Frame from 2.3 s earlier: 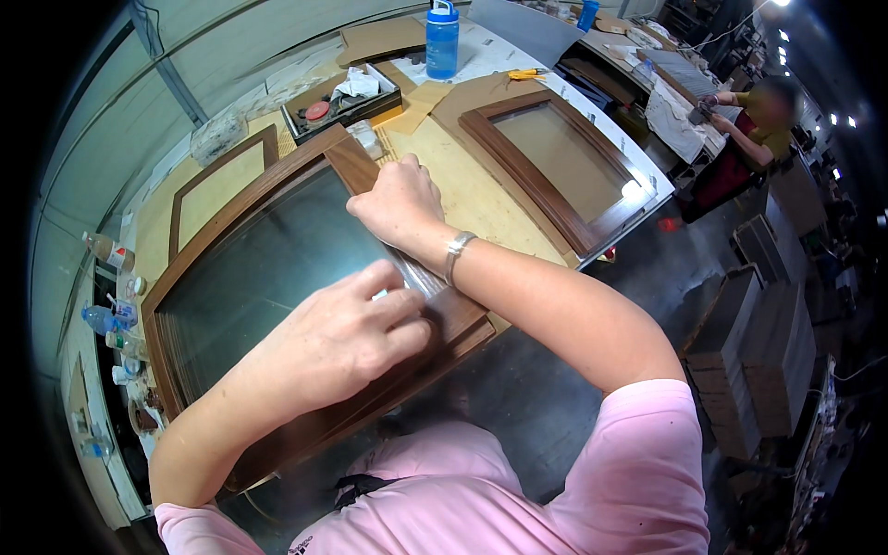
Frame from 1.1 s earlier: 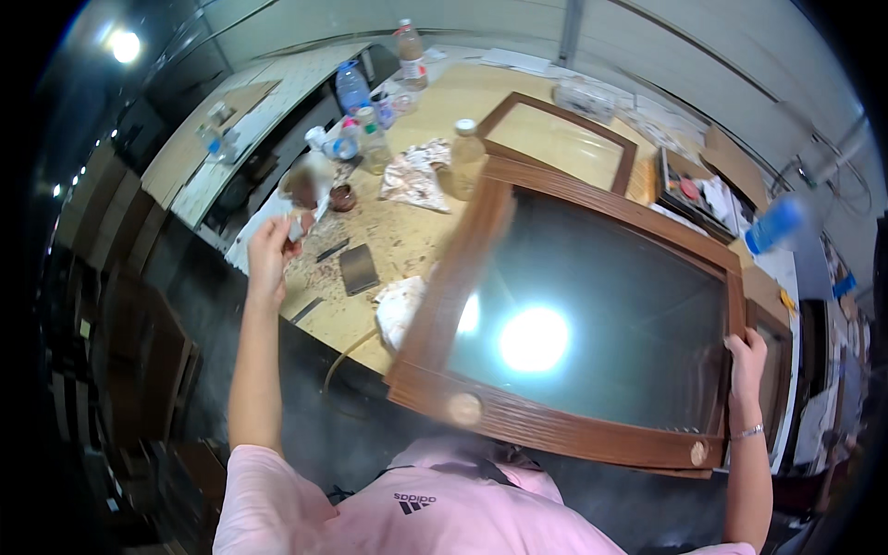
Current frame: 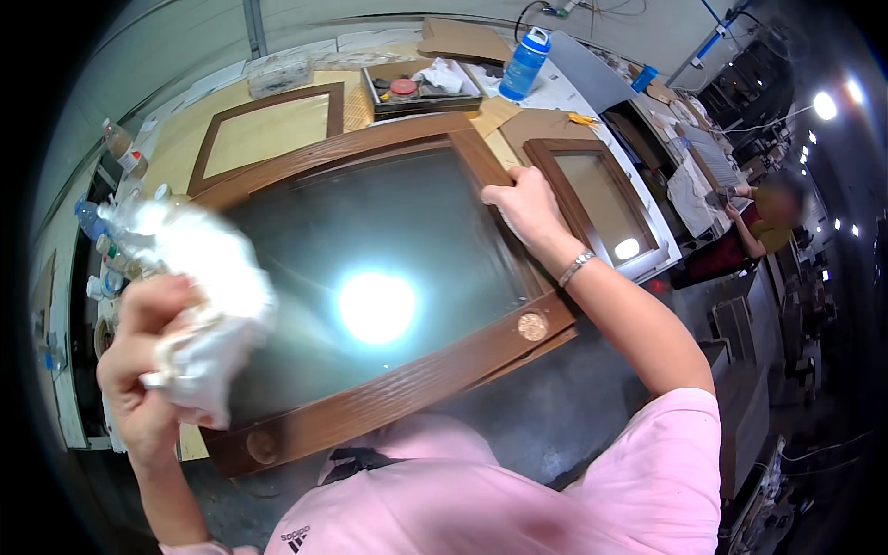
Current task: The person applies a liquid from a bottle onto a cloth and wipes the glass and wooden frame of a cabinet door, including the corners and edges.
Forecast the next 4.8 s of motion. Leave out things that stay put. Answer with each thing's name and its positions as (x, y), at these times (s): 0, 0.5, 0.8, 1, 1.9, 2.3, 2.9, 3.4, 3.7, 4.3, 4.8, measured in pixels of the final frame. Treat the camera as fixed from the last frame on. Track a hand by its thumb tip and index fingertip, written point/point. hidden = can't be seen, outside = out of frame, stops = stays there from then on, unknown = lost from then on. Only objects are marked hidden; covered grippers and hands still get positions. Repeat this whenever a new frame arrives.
large wooden cabinet door with glass: (368, 271) (353, 244) (340, 261) (324, 281) (340, 258) (329, 263) (241, 77) (296, 215) (325, 258) (330, 266) (342, 258)
stained white cloth: (205, 305) (402, 312) (315, 367) (156, 474) (199, 380) (192, 358) (89, 329) (116, 338) (131, 342) (157, 411) (139, 361)
left hand: (190, 381)/(191, 362) (440, 347)/(457, 322) (386, 438)/(414, 409) (154, 483)/(155, 477) (199, 377)/(186, 356) (172, 319)/(171, 291) (66, 266)/(55, 234) (110, 323)/(102, 308) (154, 358)/(147, 343) (125, 394)/(122, 373) (60, 249)/(63, 219)
right hand: (486, 194)/(503, 195) (471, 189)/(489, 190) (482, 189)/(485, 186) (476, 194)/(478, 187) (500, 188)/(502, 185) (507, 170)/(519, 167) (586, 73)/(611, 36) (535, 134)/(546, 128) (529, 201)/(525, 188) (519, 218)/(506, 206) (518, 175)/(517, 184)

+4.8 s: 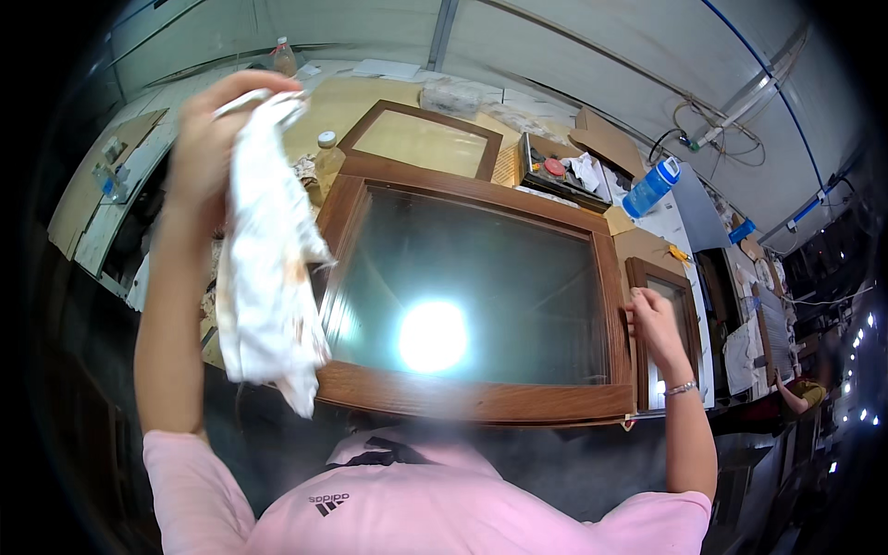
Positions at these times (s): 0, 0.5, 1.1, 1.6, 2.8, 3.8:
large wooden cabinet door with glass: (472, 289) (475, 284) (475, 278) (493, 290) (463, 294) (458, 285)
stained white cloth: (271, 257) (417, 353) (438, 323) stops
narrow metal scraper blade: (199, 335) (199, 335) (208, 339) (213, 341) (368, 188) (349, 185)
left hand: (270, 112)/(290, 94) (499, 440)/(562, 440) (219, 299)/(220, 292) (208, 360)/(207, 351) (353, 206)/(353, 204) (330, 208)/(328, 205)
right hand: (633, 291)/(627, 298) (603, 297)/(621, 303) (615, 294)/(623, 305) (626, 304)/(632, 315) (604, 308)/(621, 312) (553, 349)/(580, 298)

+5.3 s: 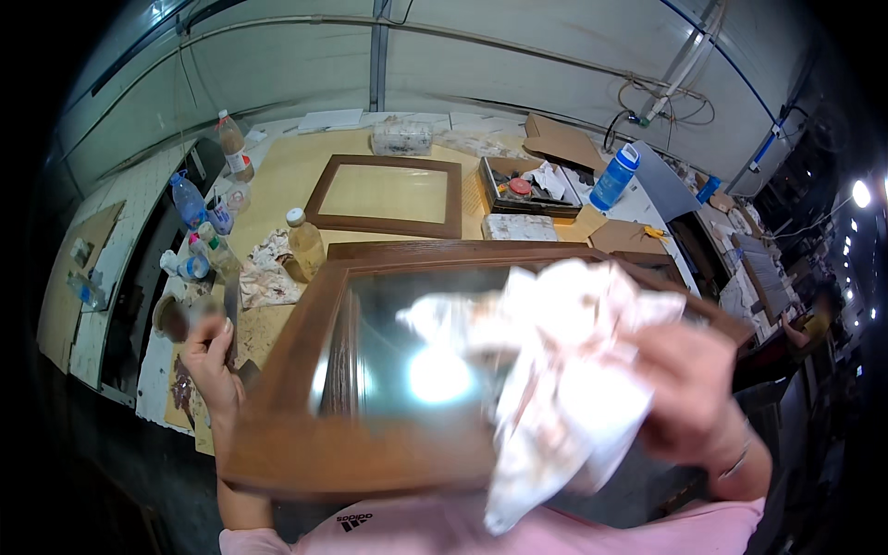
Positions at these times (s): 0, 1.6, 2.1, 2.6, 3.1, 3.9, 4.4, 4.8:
large wooden cabinet door with glass: (479, 347) (467, 180) stops
stained white cloth: (569, 368) (511, 123) stops
narrow metal scraper blade: (230, 302) (368, 294) (374, 296) (368, 303) (365, 302) (359, 302) (371, 300) (374, 298)
left hand: (225, 326)/(223, 318) (326, 310)/(348, 291) (340, 304)/(353, 289) (328, 317)/(345, 301) (326, 319)/(346, 299) (318, 320)/(339, 300) (327, 308)/(348, 293) (342, 303)/(348, 291)
right hand: (625, 388)/(603, 356) (525, 62)/(542, 39) (531, 56)/(547, 35) (536, 56)/(550, 34) (533, 55)/(550, 39) (534, 56)/(560, 49) (540, 54)/(564, 33) (540, 55)/(564, 30)

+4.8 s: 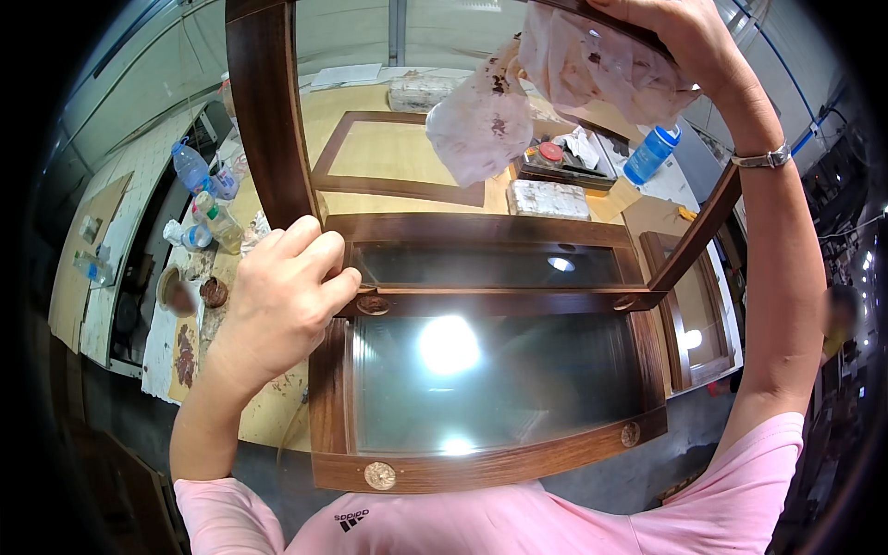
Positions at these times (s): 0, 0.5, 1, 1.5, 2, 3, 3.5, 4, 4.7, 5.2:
large wooden cabinet door with glass: (486, 147) (484, 148) (484, 147) (483, 146) (482, 147) (479, 147) (482, 145) (481, 146) (476, 152) (482, 166)
stained white cloth: (545, 83) (545, 84) (548, 86) (546, 83) (545, 84) (543, 84) (545, 82) (543, 81) (539, 88) (566, 109)
narrow metal scraper blade: (368, 290) (361, 288) (354, 291) (353, 294) (357, 293) (354, 295) (351, 297) (356, 297) (262, 296) (262, 346)
left hand: (329, 296)/(336, 282) (328, 295)/(333, 281) (308, 310)/(327, 289) (305, 316)/(327, 289) (319, 313)/(332, 292) (309, 318)/(329, 293) (305, 323)/(326, 293) (312, 318)/(330, 292) (236, 315)/(242, 299) (258, 356)/(255, 345)
right hand: outside outside outside outside outside (587, 1)/outside outside outside outside outside/(651, 2)

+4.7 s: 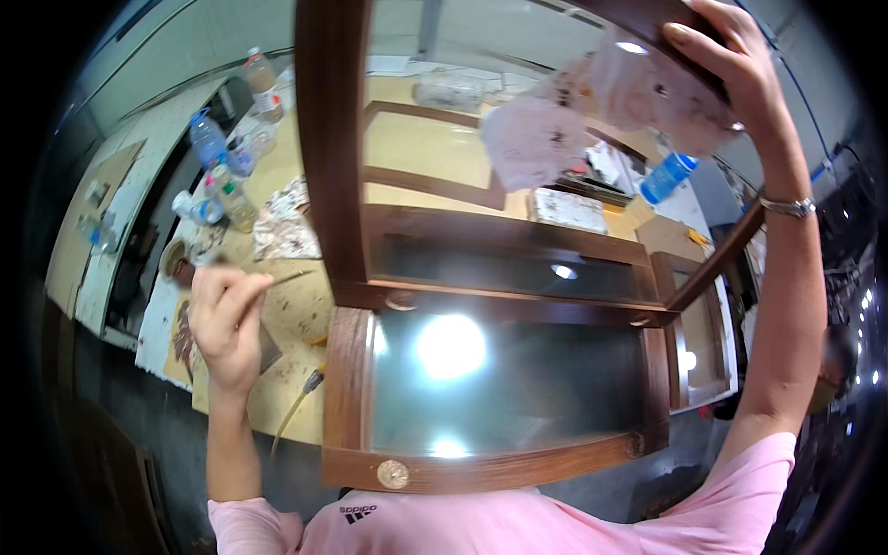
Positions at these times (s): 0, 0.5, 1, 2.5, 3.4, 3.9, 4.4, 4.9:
large wooden cabinet door with glass: (534, 160) (544, 173) (544, 167) (503, 338) (492, 325) (494, 319) (495, 319) (484, 310)
stained white cloth: (604, 108) (626, 132) (665, 158) (514, 406) (579, 473) (569, 385) (605, 378) (612, 372)
narrow metal scraper blade: (289, 277) (269, 327) hidden hidden hidden hidden hidden hidden
left hand: (257, 294)/(267, 278) (263, 337)/(262, 325) (345, 288)/(325, 214) (336, 303)/(370, 269) (596, 458)/(640, 443) (589, 411)/(636, 410) (608, 430)/(636, 421) (622, 428)/(642, 417)
right hand: (682, 32)/(677, 25) (712, 45)/(717, 47) (734, 123)/(759, 94) (523, 480)/(536, 482) (654, 351)/(652, 357) (653, 344)/(651, 354) stops

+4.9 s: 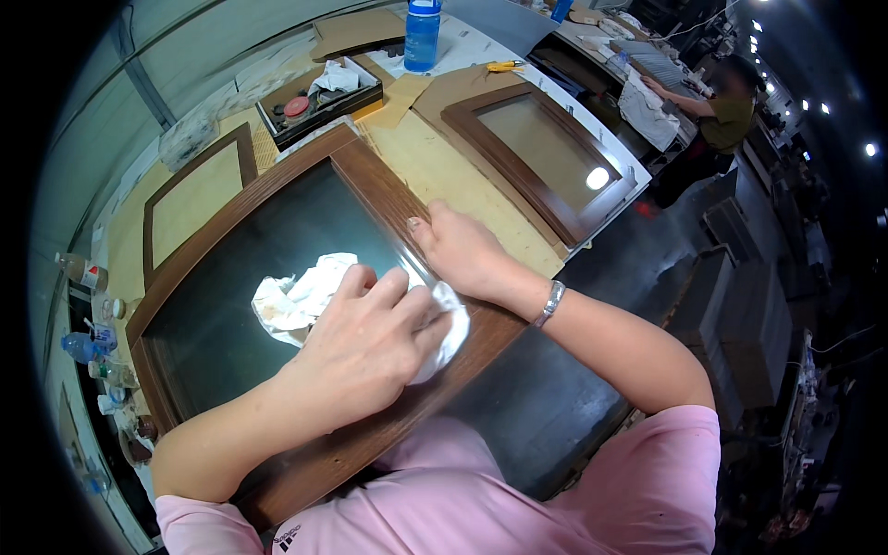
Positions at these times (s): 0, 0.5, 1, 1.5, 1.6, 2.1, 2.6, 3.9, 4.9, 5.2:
large wooden cabinet door with glass: (284, 305) (306, 306) (288, 321) (288, 321) (288, 321) (288, 321) (296, 309) (300, 310) (300, 325) (300, 325)
stained white cloth: (333, 305) (300, 355) (287, 351) (283, 324) (282, 324) (521, 264) (503, 289) (513, 286) (568, 293) (527, 317)
narrow metal scraper blade: hidden hidden hidden (212, 428) (214, 426) (142, 403) (444, 298) (430, 311) (135, 374) hidden
left hand: (408, 353)/(435, 320) (300, 376)/(326, 344) (146, 420)/(128, 380) (215, 442)/(205, 433) (218, 438)/(210, 430) (152, 412)/(144, 397) (410, 302)/(430, 294) (403, 311)/(417, 304) (130, 392)/(129, 386) (126, 478)/(137, 479)
right hand: (416, 220)/(437, 228) (423, 218)/(441, 218) (335, 368)/(295, 335) (330, 363)/(299, 335) (329, 354)/(291, 329) (548, 261)/(545, 246) (484, 287)/(512, 279) (492, 280)/(520, 278) (559, 271)/(566, 277) (514, 296)/(530, 300)

